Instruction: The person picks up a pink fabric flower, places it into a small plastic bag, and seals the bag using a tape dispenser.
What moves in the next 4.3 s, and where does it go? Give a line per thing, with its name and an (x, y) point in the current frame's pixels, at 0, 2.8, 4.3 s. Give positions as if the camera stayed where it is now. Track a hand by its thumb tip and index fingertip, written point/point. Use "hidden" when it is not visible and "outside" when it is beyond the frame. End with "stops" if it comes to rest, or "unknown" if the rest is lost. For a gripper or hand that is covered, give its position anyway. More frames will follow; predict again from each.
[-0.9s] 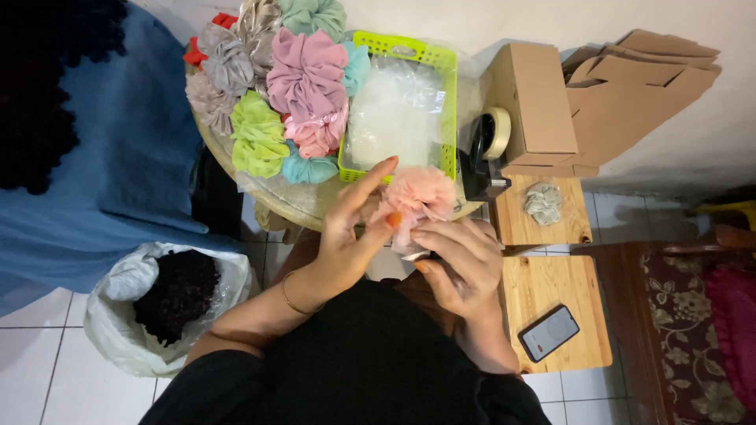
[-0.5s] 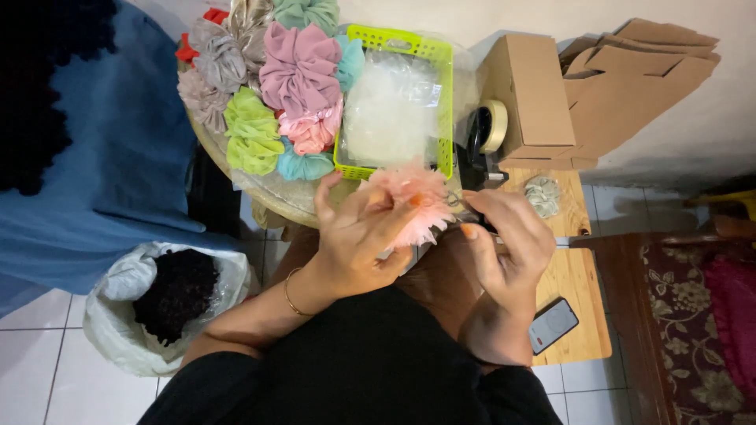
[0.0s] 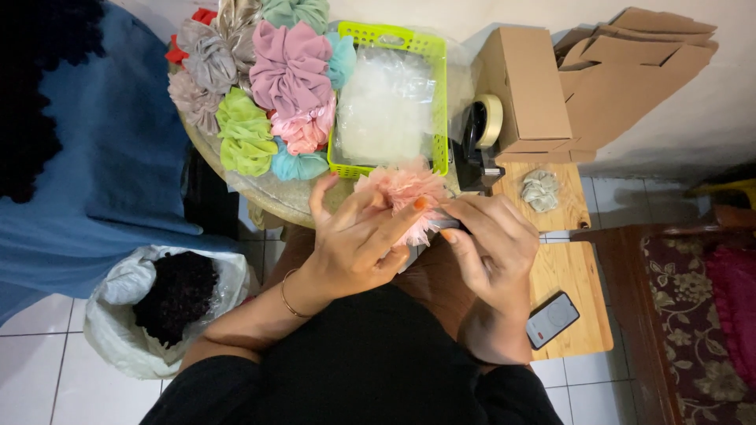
pink fabric flower: (404, 201) (379, 203) (391, 208)
black thread snips: (443, 222) (478, 233) (444, 203)
left hand: (403, 227)/(432, 200) (348, 213)/(353, 154) (360, 216)/(368, 162)
right hand: (448, 227)/(443, 208) (475, 242)/(482, 211) (443, 209)/(441, 189)

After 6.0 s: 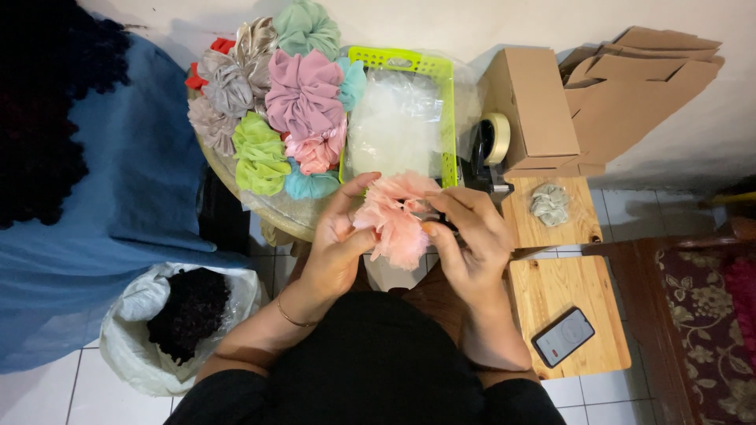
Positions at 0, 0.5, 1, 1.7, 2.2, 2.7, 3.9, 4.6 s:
pink fabric flower: (396, 217) (396, 217) (396, 216) (392, 216) (393, 215) (393, 211) (337, 157) (392, 210)
black thread snips: (435, 217) (446, 214) (476, 211) (440, 218) (442, 218) (442, 230) (426, 205) (420, 203)
left hand: (382, 231)/(374, 172) (378, 229)/(375, 175) (362, 213)/(373, 169) (364, 212)/(375, 171) (365, 212)/(376, 175) (367, 214)/(379, 171) (314, 165)/(315, 139) (399, 219)/(390, 168)
right hand: (427, 220)/(431, 198) (437, 220)/(439, 198) (469, 215)/(473, 193) (438, 220)/(438, 207) (443, 220)/(440, 205) (408, 227)/(428, 207) (412, 206)/(408, 181) (409, 225)/(427, 184)

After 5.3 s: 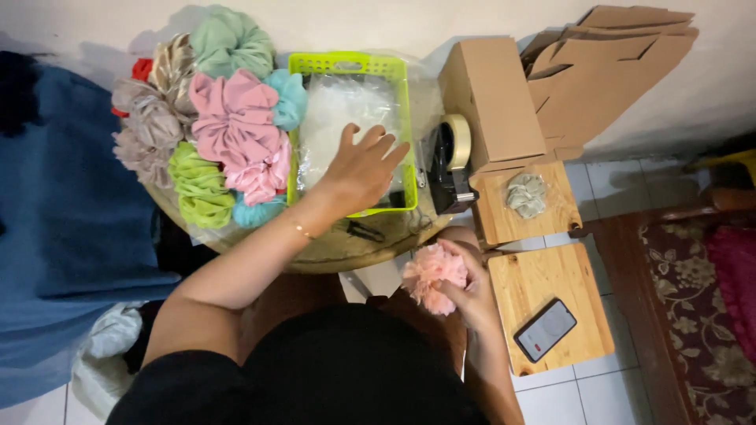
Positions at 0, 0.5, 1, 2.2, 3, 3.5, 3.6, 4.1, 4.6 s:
pink fabric flower: (433, 277) (438, 276) (456, 280) (418, 224) (413, 309) (459, 259) (468, 220) (412, 210) (410, 159)
small clear plastic bag: hidden (356, 134) (383, 90) (349, 188) (391, 163) (391, 177) (396, 178) (414, 175) (401, 152)
left hand: (381, 176)/(403, 145) (384, 150)/(394, 145) (373, 78)/(384, 46) (358, 161)/(399, 111) (338, 169)/(379, 140) (347, 164)/(377, 153) (356, 170)/(385, 155) (379, 170)/(410, 162) (446, 199)/(457, 194)
right hand: (433, 282)/(446, 238) (436, 279)/(448, 237) (460, 276)/(454, 236) (405, 208)/(403, 183) (419, 294)/(413, 253) (439, 278)/(477, 232) (442, 231)/(505, 200) (426, 192)/(409, 183) (414, 187)/(406, 179)

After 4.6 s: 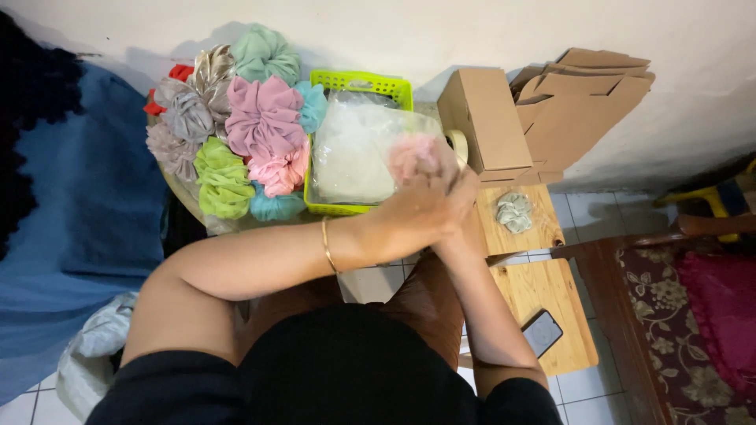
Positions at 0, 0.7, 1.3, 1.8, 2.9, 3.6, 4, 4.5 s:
pink fabric flower: (416, 159) (377, 212) (391, 233) (395, 240) (390, 250) (388, 224) (394, 213) (388, 220)
small clear plastic bag: (408, 153) (402, 218) (401, 231) (403, 240) (417, 258) (408, 233) (417, 229) (410, 232)
left hand: (446, 196)/(456, 193) (365, 207)/(379, 186) (355, 190)/(385, 189) (358, 195)/(391, 207) (369, 212)/(394, 229) (375, 237)/(405, 201) (387, 230)/(398, 220) (371, 217)/(391, 213)
right hand: (418, 184)/(411, 177) (382, 241)/(377, 234) (406, 242)/(405, 240) (402, 249)/(400, 240) (400, 268)/(402, 250) (385, 254)/(386, 228) (390, 239)/(393, 228) (399, 263)/(389, 233)

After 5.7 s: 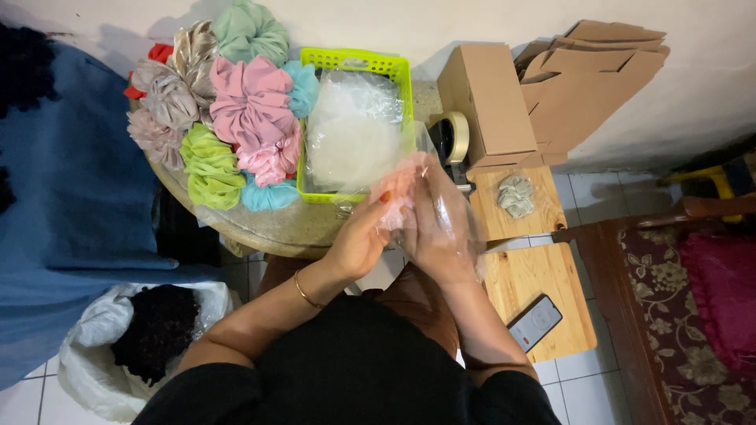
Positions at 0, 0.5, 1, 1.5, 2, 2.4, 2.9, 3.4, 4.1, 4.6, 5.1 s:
pink fabric flower: (399, 191) (398, 199) (374, 218) (383, 221) (387, 225) (393, 220) (386, 224) (391, 220) (369, 183) (393, 199) (385, 210)
small clear plastic bag: (425, 201) (424, 210) (412, 230) (411, 230) (428, 233) (425, 235) (422, 232) (419, 228) (397, 159) (402, 176) (393, 188)
left hand: (388, 195)/(406, 182) (381, 228)/(399, 207) (367, 223)/(392, 190) (372, 201)/(393, 181) (394, 224)/(409, 201) (388, 225)/(403, 201) (398, 235)/(402, 212) (395, 217)/(393, 205) (365, 193)/(353, 165) (304, 193)/(323, 133) (372, 167)/(376, 161)
right hand: (402, 203)/(413, 167) (396, 229)/(394, 187) (373, 241)/(368, 207) (381, 250)/(386, 210) (386, 248)/(385, 201) (415, 248)/(403, 205) (397, 247)/(391, 203) (413, 243)/(405, 207) (439, 235)/(433, 176) (434, 179)/(430, 167) (445, 181)/(441, 158)

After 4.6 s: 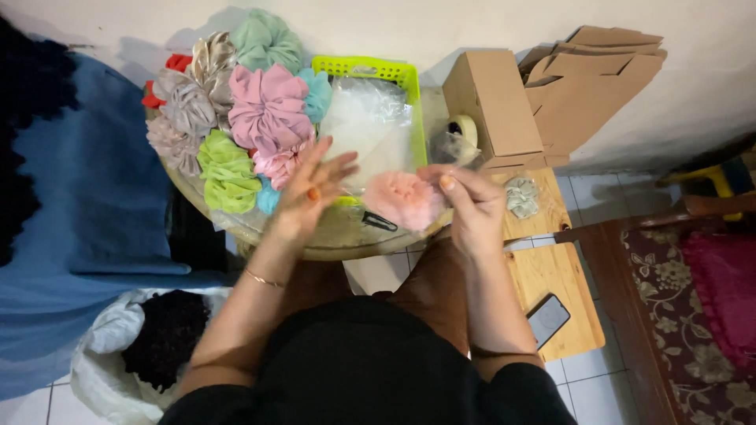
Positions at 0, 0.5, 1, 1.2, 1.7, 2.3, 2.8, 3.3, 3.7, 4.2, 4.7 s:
pink fabric flower: (403, 199) (395, 210) (390, 203) (389, 203) (396, 206) (396, 183) (386, 247) (376, 282) (371, 287) (372, 287) (367, 292)
small clear plastic bag: (411, 177) (403, 189) (400, 179) (400, 178) (410, 179) (396, 183) (383, 225) (372, 259) (368, 271) (369, 277) (367, 284)
left hand: (316, 194)/(332, 137) (382, 169)/(385, 162) (365, 154)/(371, 148) (365, 153)/(369, 147) (369, 153)/(366, 136) (380, 197)/(384, 161) (357, 203)/(384, 196) (344, 242)/(366, 233) (333, 232)/(340, 222) (368, 273)/(370, 234) (353, 267)/(359, 253)
right hand: (443, 180)/(438, 168) (453, 181)/(449, 159) (451, 178)/(447, 168) (447, 183)/(449, 163) (447, 188)/(454, 185) (382, 196)/(387, 196) (412, 226)/(418, 199) (403, 252)/(409, 242) (396, 263)/(400, 254) (396, 258)/(400, 249) (390, 266)/(391, 254)

